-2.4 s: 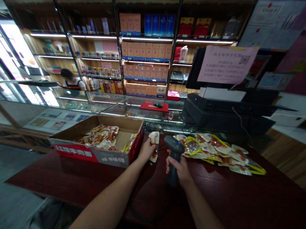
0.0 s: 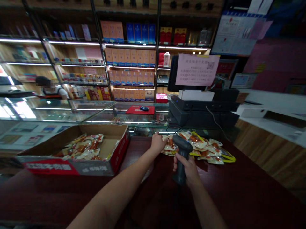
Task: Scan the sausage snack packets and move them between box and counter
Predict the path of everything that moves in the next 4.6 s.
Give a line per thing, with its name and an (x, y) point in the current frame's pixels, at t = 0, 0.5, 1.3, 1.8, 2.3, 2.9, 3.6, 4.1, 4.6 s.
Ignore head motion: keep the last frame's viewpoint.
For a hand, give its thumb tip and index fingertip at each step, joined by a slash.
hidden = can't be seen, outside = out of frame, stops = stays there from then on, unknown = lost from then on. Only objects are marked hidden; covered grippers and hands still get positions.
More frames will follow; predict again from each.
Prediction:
black handheld barcode scanner: (182, 155) (156, 156) (156, 157) (155, 158) (155, 159) (153, 161) (170, 155) (192, 157) (179, 156)
yellow snack packet: (112, 151) (112, 151) (110, 148) (115, 124) (137, 148) (136, 148) (149, 143) (176, 139) (177, 140)
left hand: (167, 139)/(164, 140) (117, 143)/(113, 143) (111, 144)/(108, 142) (106, 123)/(106, 123) (130, 143)/(131, 143) (130, 143)/(131, 143) (144, 138)/(143, 137) (173, 139)/(173, 134) (158, 136)/(158, 131)
right hand: (175, 153)/(176, 155) (149, 155)/(151, 152) (150, 157)/(152, 154) (149, 158)/(151, 154) (148, 160)/(150, 156) (146, 162)/(148, 159) (164, 153)/(165, 154) (186, 154)/(186, 152) (172, 154)/(173, 153)

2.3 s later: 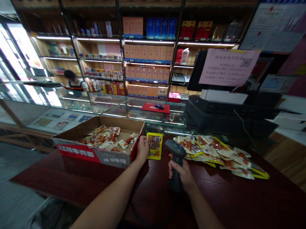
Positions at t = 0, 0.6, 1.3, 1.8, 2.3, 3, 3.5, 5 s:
black handheld barcode scanner: (176, 160) (174, 162) (195, 160) (222, 165) (205, 162) (175, 159) (176, 161) (178, 161)
yellow snack packet: (154, 146) (154, 146) (167, 142) (196, 142) stops
white sausage snack packet: (128, 141) (128, 141) (128, 141) (128, 141) (128, 141) (130, 139) (128, 118) (158, 140)
left hand: (147, 139)/(147, 140) (147, 139)/(147, 140) (161, 137)/(160, 136) (192, 141)/(191, 135) (176, 136)/(176, 130) (134, 132)/(129, 131) (131, 125)/(128, 123) (157, 149)/(156, 143)
right hand: (170, 160)/(169, 156) (168, 162)/(168, 159) (188, 156)/(188, 157) (215, 161)/(212, 159) (198, 158)/(197, 157) (169, 159)/(169, 155) (169, 159)/(169, 156) (172, 161)/(172, 158)

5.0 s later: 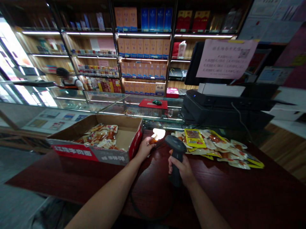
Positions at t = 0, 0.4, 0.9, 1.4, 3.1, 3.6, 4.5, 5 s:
black handheld barcode scanner: (176, 156) (177, 155) (196, 151) (221, 157) (179, 153) (178, 153) stops
white sausage snack packet: (156, 136) (156, 136) (172, 133) (199, 133) hidden hidden hidden hidden
white sausage snack packet: hidden hidden hidden hidden (120, 125) (147, 128) (156, 143) (156, 142)
left hand: (155, 145)/(155, 139) (155, 144)/(154, 139) (173, 138)/(169, 135) (200, 135)/(194, 132) (125, 123)/(120, 124) (143, 116)/(153, 121) (158, 141)/(158, 137) (159, 141)/(159, 138)
right hand: (170, 156)/(170, 153) (170, 155)/(170, 151) (189, 149)/(189, 149) (214, 153)/(212, 152) (172, 152)/(173, 149) (172, 153)/(172, 149) (170, 155)/(170, 151) (170, 155)/(171, 153)

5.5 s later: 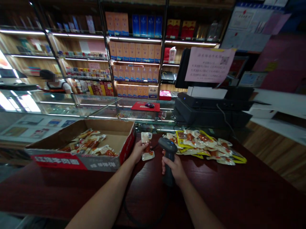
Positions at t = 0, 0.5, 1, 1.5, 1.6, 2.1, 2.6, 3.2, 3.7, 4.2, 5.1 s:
black handheld barcode scanner: (169, 157) (199, 151) (227, 158) (216, 158) (208, 157) (174, 155) (174, 155) (173, 156) (174, 156) (170, 159) (169, 160)
white sausage snack packet: (147, 146) (177, 135) (195, 134) (195, 137) hidden hidden hidden hidden hidden hidden hidden
white sausage snack packet: hidden hidden hidden hidden hidden hidden (104, 149) (115, 118) (155, 144) (150, 154) (149, 153)
left hand: (151, 144)/(149, 141) (179, 135)/(174, 132) (199, 135)/(196, 132) (191, 133)/(192, 132) (184, 132)/(185, 130) (117, 139)/(115, 137) (106, 153)/(104, 149) (102, 112)/(103, 113) (145, 139)/(146, 137) (147, 141)/(146, 143) (146, 141)/(145, 143)
right hand: (162, 156)/(163, 153) (192, 149)/(192, 151) (219, 154)/(218, 154) (209, 154)/(207, 153) (200, 153)/(199, 153) (167, 152)/(169, 153) (168, 154)/(169, 153) (166, 156)/(167, 154) (167, 156)/(168, 153) (164, 160)/(164, 155) (163, 160)/(163, 157)

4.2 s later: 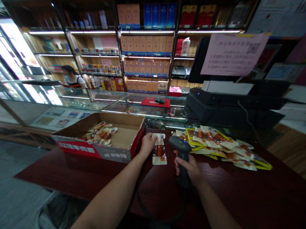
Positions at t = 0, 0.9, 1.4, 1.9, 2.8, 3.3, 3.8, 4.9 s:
black handheld barcode scanner: (182, 156) (181, 158) (200, 153) (238, 159) (199, 153) (172, 152) hidden (176, 152)
white sausage snack packet: (159, 149) (159, 148) (171, 143) (206, 131) (200, 136) stops
white sausage snack packet: hidden hidden hidden hidden hidden hidden (109, 140) (156, 135)
left hand: (157, 136)/(156, 138) (156, 136)/(155, 138) (168, 131)/(166, 134) (203, 120)/(201, 120) (175, 120)/(173, 118) unknown
right hand: (176, 157)/(175, 152) (175, 157)/(174, 153) (193, 149)/(192, 149) (229, 153)/(225, 151) (191, 150)/(191, 150) (165, 150)/(166, 148) unknown

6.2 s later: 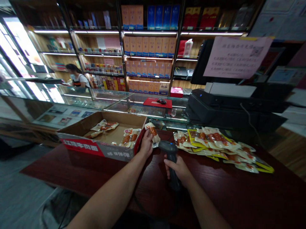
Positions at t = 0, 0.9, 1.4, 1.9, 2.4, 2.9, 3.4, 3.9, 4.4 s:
black handheld barcode scanner: (171, 160) (173, 158) (209, 153) (217, 157) (203, 155) (176, 152) stops
white sausage snack packet: (153, 134) (154, 134) (180, 133) (184, 136) stops
white sausage snack packet: (126, 137) (126, 137) (126, 137) (126, 137) (126, 137) (126, 137) (126, 134) (150, 124) (158, 139)
left hand: (154, 133)/(152, 128) (153, 133)/(152, 131) (183, 133)/(177, 128) (187, 138)/(188, 135) (179, 135)/(182, 134) (134, 125)/(130, 127) (135, 123)/(132, 124) (148, 118)/(154, 117) (161, 139)/(160, 133)
right hand: (163, 159)/(165, 157) (166, 156)/(167, 154) (201, 149)/(200, 148) (210, 153)/(208, 152) (195, 151)/(194, 150) (170, 148)/(171, 146) (172, 150)/(173, 148) stops

